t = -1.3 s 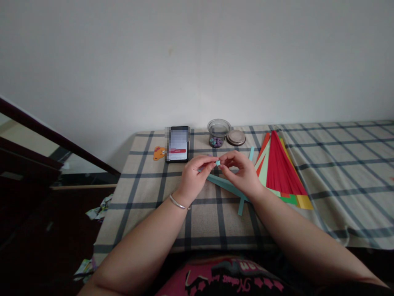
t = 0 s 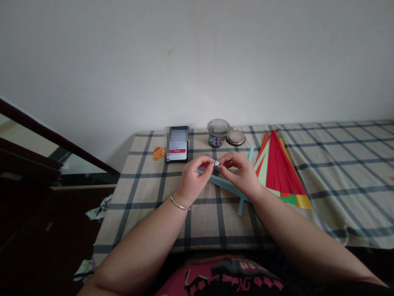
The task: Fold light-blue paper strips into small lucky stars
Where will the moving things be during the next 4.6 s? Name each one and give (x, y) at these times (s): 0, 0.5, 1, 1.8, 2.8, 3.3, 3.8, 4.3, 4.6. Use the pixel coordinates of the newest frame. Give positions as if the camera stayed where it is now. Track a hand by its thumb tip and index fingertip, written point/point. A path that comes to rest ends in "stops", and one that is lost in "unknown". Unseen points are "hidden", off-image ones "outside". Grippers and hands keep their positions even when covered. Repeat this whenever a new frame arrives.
light-blue paper star: (217, 164) (216, 164) (216, 163) (224, 130) hidden hidden hidden hidden hidden
left hand: (212, 164)/(214, 163) (211, 165)/(213, 165) (212, 163)/(213, 164) (214, 178)/(209, 168) (202, 173)/(207, 172) (201, 172)/(208, 167) (208, 165)/(207, 156) (210, 160)/(204, 155) (212, 163)/(207, 156)
right hand: (219, 166)/(220, 166) (219, 167)/(219, 166) (217, 166)/(218, 165) (224, 132)/(226, 133) (227, 139)/(228, 142) (212, 175)/(211, 174) (214, 171)/(211, 171) (217, 165)/(213, 167) (214, 169)/(212, 167)

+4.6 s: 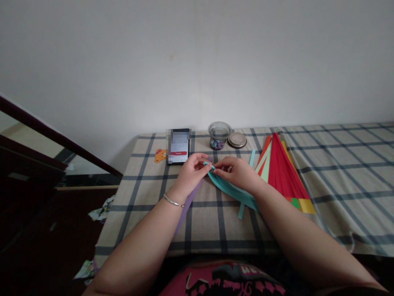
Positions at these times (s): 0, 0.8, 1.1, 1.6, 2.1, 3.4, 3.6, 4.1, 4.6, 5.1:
single light-blue paper strip: hidden (216, 167) (217, 167) (218, 165) (220, 162) (215, 165) (214, 165) (205, 174) (217, 173) (216, 165)
left hand: (212, 165)/(208, 158) (213, 167)/(208, 158) (213, 169)/(209, 159) (212, 167)/(209, 160) (212, 171)/(208, 163) (212, 165)/(213, 163) (210, 162)/(210, 162) (202, 155)/(202, 155) (215, 171)/(212, 155) (213, 167)/(212, 164)
right hand: (215, 171)/(212, 170) (215, 170)/(213, 171) (217, 169)/(213, 171) (220, 167)/(217, 169) (223, 161)/(223, 165) (214, 167)/(216, 170) (214, 167)/(214, 170) (219, 164)/(213, 161) (218, 163)/(220, 169) (221, 160)/(227, 168)

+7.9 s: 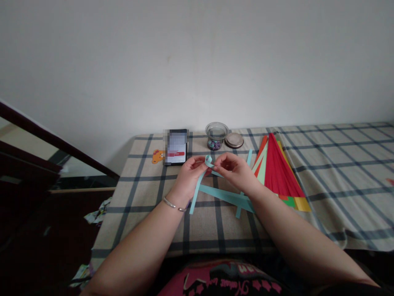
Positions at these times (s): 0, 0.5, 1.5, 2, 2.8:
right hand: (212, 168)/(216, 168) (213, 167)/(212, 160) (213, 165)/(214, 164) (213, 165)/(214, 164) (215, 162)/(218, 167)

